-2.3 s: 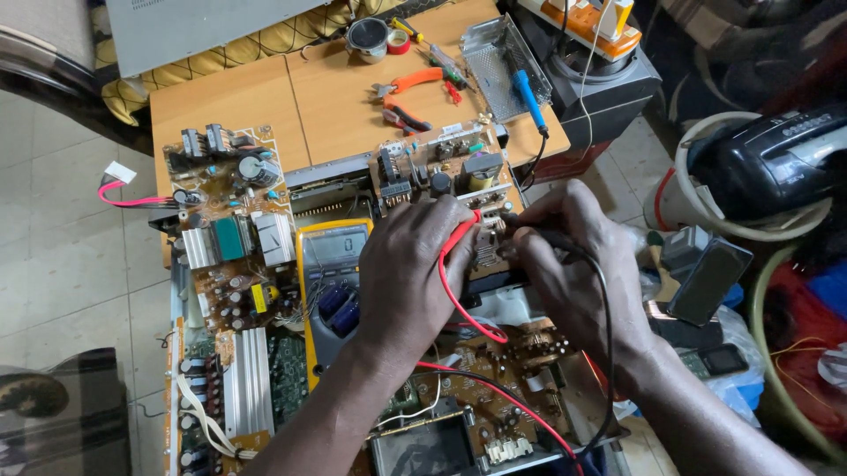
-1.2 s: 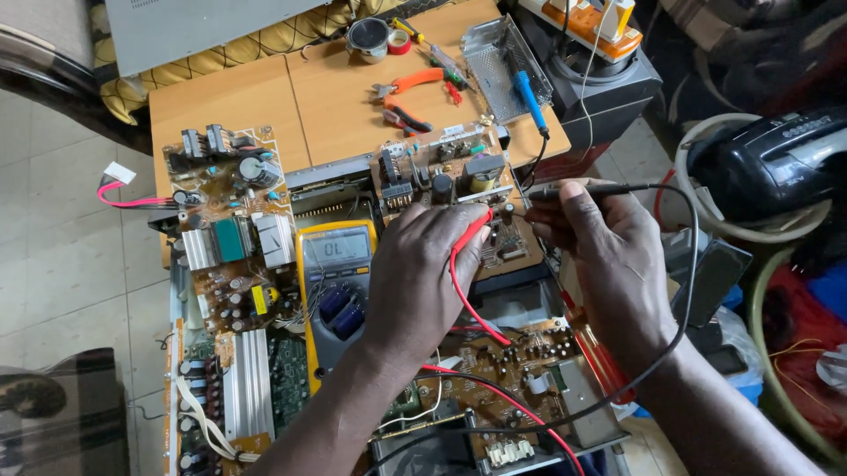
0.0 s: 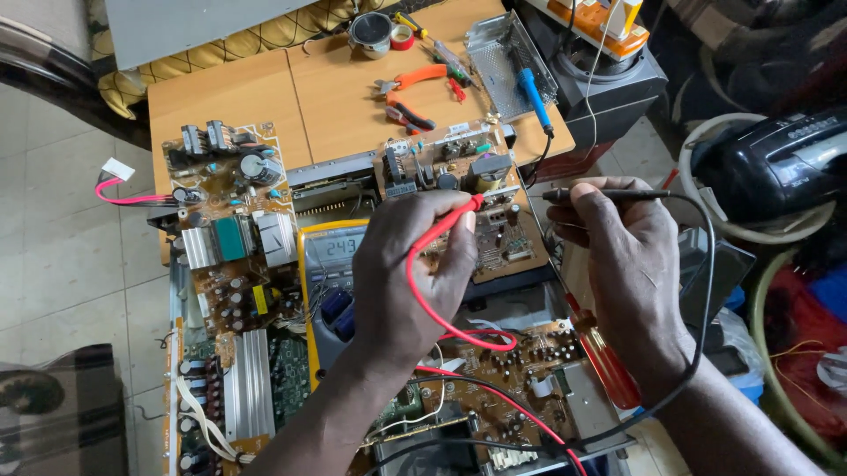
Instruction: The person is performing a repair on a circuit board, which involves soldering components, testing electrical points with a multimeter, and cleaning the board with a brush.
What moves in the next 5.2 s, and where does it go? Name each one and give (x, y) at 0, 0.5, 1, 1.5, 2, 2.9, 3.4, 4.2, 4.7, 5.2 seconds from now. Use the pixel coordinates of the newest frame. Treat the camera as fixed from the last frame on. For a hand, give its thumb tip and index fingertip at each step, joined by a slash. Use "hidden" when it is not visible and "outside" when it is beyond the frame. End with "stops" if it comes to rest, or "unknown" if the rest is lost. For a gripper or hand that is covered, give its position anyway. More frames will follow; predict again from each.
red multimeter probe: (459, 213) (445, 222) (534, 335) (507, 297) (475, 253) stops
black multimeter probe: (589, 196) (607, 196) (584, 212) (455, 324) (443, 289) stops
green and brown circuit board: (457, 193) (457, 193) (457, 193) (457, 193) (459, 186) (463, 166) (427, 125) (434, 159) stops
left hand: (468, 219)/(471, 202) (457, 219)/(453, 221) (507, 324)/(524, 310) (417, 212)/(433, 199) (487, 211)/(473, 185) (459, 175)/(450, 157) (406, 147)/(391, 126) (357, 173)/(375, 165) (358, 170)/(376, 180) (360, 169)/(372, 186)
right hand: (583, 188)/(575, 190) (604, 180)/(596, 199) (555, 205)/(566, 201) (485, 337)/(440, 308) (509, 267)/(499, 269) (563, 194)/(538, 225) (494, 172)/(458, 180) (493, 163)/(493, 138) (482, 166)/(487, 140) (487, 170)/(492, 140)

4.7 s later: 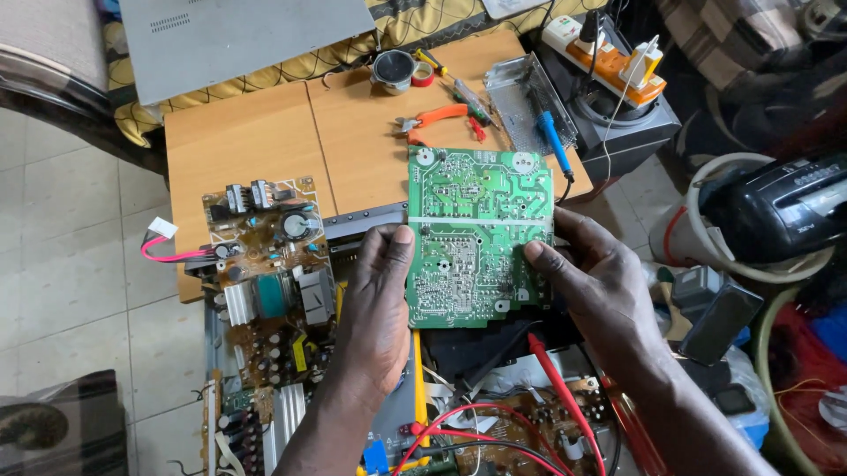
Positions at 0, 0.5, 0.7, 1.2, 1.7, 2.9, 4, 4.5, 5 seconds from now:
green and brown circuit board: (479, 238) (482, 238) (481, 238) (480, 240) (478, 242) (476, 243) (441, 241) (421, 243) (407, 243)
left hand: (403, 239)/(417, 244) (405, 238)/(413, 251) (405, 239)/(416, 254) (404, 239)/(420, 257) (414, 242)/(415, 265) (414, 244)/(414, 266) (376, 249)/(380, 270) (354, 257)/(356, 272) (342, 259)/(351, 269)
right hand: (530, 247)/(526, 210) (532, 249)/(530, 209) (530, 248)/(527, 209) (531, 249)/(527, 209) (529, 249)/(527, 210) (529, 250)/(534, 207) (619, 191)/(610, 181) (658, 177)/(645, 175) (500, 189)/(499, 193)

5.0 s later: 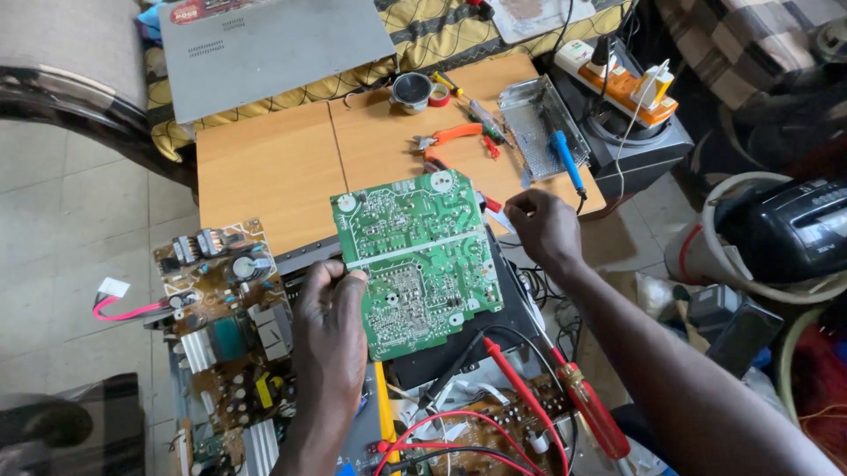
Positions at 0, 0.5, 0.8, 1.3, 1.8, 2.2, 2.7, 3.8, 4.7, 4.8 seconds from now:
green and brown circuit board: (417, 262) (421, 256) (431, 255) (439, 254) (448, 254) (475, 265) (492, 302) (491, 289) (491, 280) (491, 282)
red toothbrush: (492, 206) hidden hidden hidden (510, 131) (523, 146) (550, 113) (337, 207) (382, 223) (387, 223)
left hand: (355, 275)/(363, 285) (361, 274)/(364, 271) (373, 269)/(375, 265) (381, 266)/(374, 257) (386, 262)/(387, 256) (414, 282)/(411, 259) (422, 291)/(424, 272) (371, 266)/(386, 278) (421, 265)/(406, 283) (420, 267)/(407, 287)
right hand: (510, 207)/(508, 211) (502, 196)/(500, 200) (505, 188)/(499, 188) (516, 181)/(500, 182) (513, 179)/(515, 184) (537, 187)/(535, 193) (578, 165)/(583, 166) (573, 166)/(549, 177) (580, 165)/(573, 160) (591, 171)/(578, 166)

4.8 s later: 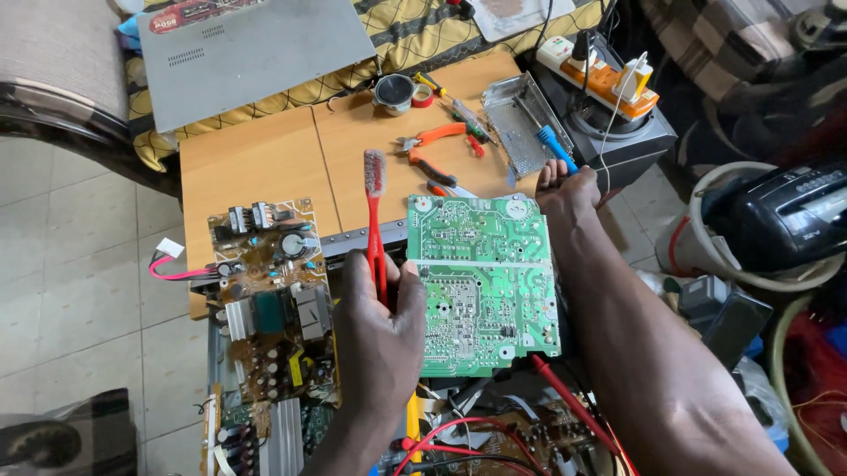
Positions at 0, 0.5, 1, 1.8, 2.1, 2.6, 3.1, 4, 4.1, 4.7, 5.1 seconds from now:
green and brown circuit board: (482, 283) (485, 300) (483, 332) (470, 354) (472, 343) (475, 357) (476, 397) (486, 411) stops
red toothbrush: (376, 227) (408, 220) (396, 254) (364, 286) (368, 277) (390, 312) (405, 347) (391, 437) (380, 444) outside outside
blue soldering iron: (555, 145) (657, 141) (709, 355) (678, 379) (680, 408) (702, 390) (715, 413) outside (685, 469) (670, 464) (658, 463)
left hand: (411, 271)/(397, 291) (420, 286)/(402, 298) (417, 320)/(403, 327) (394, 340)/(383, 346) (395, 336)/(384, 340) (420, 363)/(392, 380) (424, 408)/(399, 422) outside/(371, 439) outside/(362, 449) outside outside
right hand: (581, 171)/(569, 166) (704, 143)/(672, 158) (734, 329)/(698, 339) (678, 366)/(660, 349) (684, 379)/(677, 372) (713, 366)/(700, 357) (728, 382)/(705, 370) (685, 446)/(656, 424) (683, 440)/(657, 415) (676, 439)/(650, 420) (655, 437)/(637, 417)

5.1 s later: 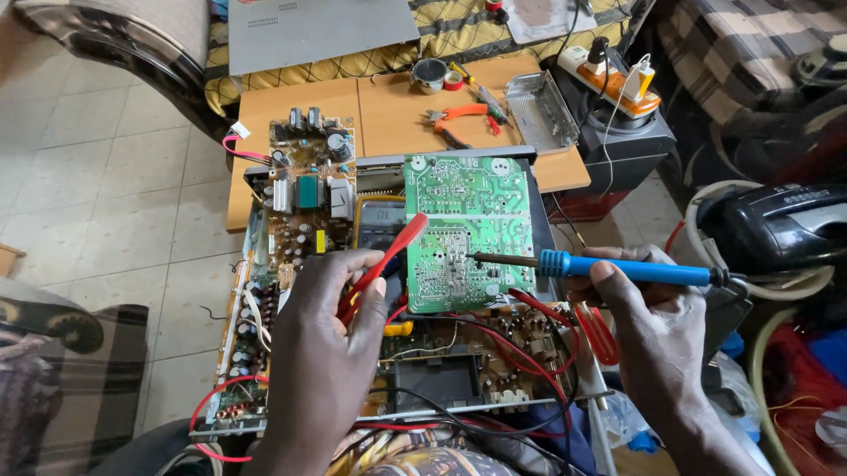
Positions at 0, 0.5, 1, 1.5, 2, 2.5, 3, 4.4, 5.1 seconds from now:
red toothbrush: (385, 262) (396, 268) (395, 266) (395, 267) (428, 305) (425, 325) (410, 262) (406, 280) (393, 269)
blue soldering iron: (596, 267) (589, 269) (581, 266) (579, 268) (626, 251) (628, 250) (625, 255) (626, 259) (597, 265)
left hand: (378, 288)/(377, 257) (385, 293)/(390, 268) (387, 292)/(390, 268) (387, 294)/(390, 263) (411, 323)/(433, 306) (410, 343)/(433, 321) (398, 284)/(407, 258) (398, 303)/(410, 277) (386, 288)/(394, 266)
right hand: (599, 265)/(589, 261) (590, 265)/(584, 258) (582, 266)/(576, 257) (581, 265)/(575, 258) (637, 251)/(631, 246) (641, 251)/(630, 243) (637, 254)/(622, 251) (638, 257)/(624, 249) (605, 260)/(594, 260)

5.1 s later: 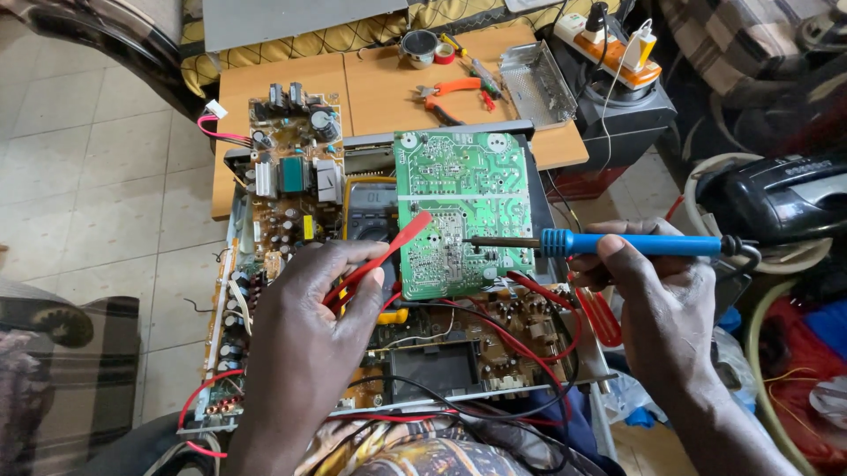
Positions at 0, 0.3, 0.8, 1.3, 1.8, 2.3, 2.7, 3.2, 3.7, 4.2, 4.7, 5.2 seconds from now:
red toothbrush: (384, 255) (385, 258) (391, 261) (393, 258) (399, 260) (479, 283) (474, 276) (422, 256) (457, 232) (489, 272) stops
blue soldering iron: (600, 245) (600, 244) (591, 243) (591, 242) (591, 242) (642, 224) (649, 221) (653, 222) (660, 219) (663, 218) (659, 219) (654, 218)
left hand: (376, 275)/(385, 252) (377, 278)/(388, 255) (383, 279)/(393, 256) (386, 278)/(395, 253) (388, 286)/(400, 259) (465, 316)/(471, 283) (458, 311)/(466, 274) (411, 281)/(408, 270) (440, 258)/(446, 229) (423, 271)/(464, 234) (437, 272)/(465, 238) (444, 270)/(466, 236)
right hand: (608, 239)/(597, 239) (608, 239)/(596, 241) (598, 239)/(590, 235) (598, 237)/(593, 241) (596, 236)/(588, 240) (659, 225)/(642, 218) (667, 222)/(653, 214) (670, 223)/(656, 215) (676, 221)/(658, 213) (681, 221)/(658, 211) (677, 221)/(654, 211) (672, 219)/(648, 210)

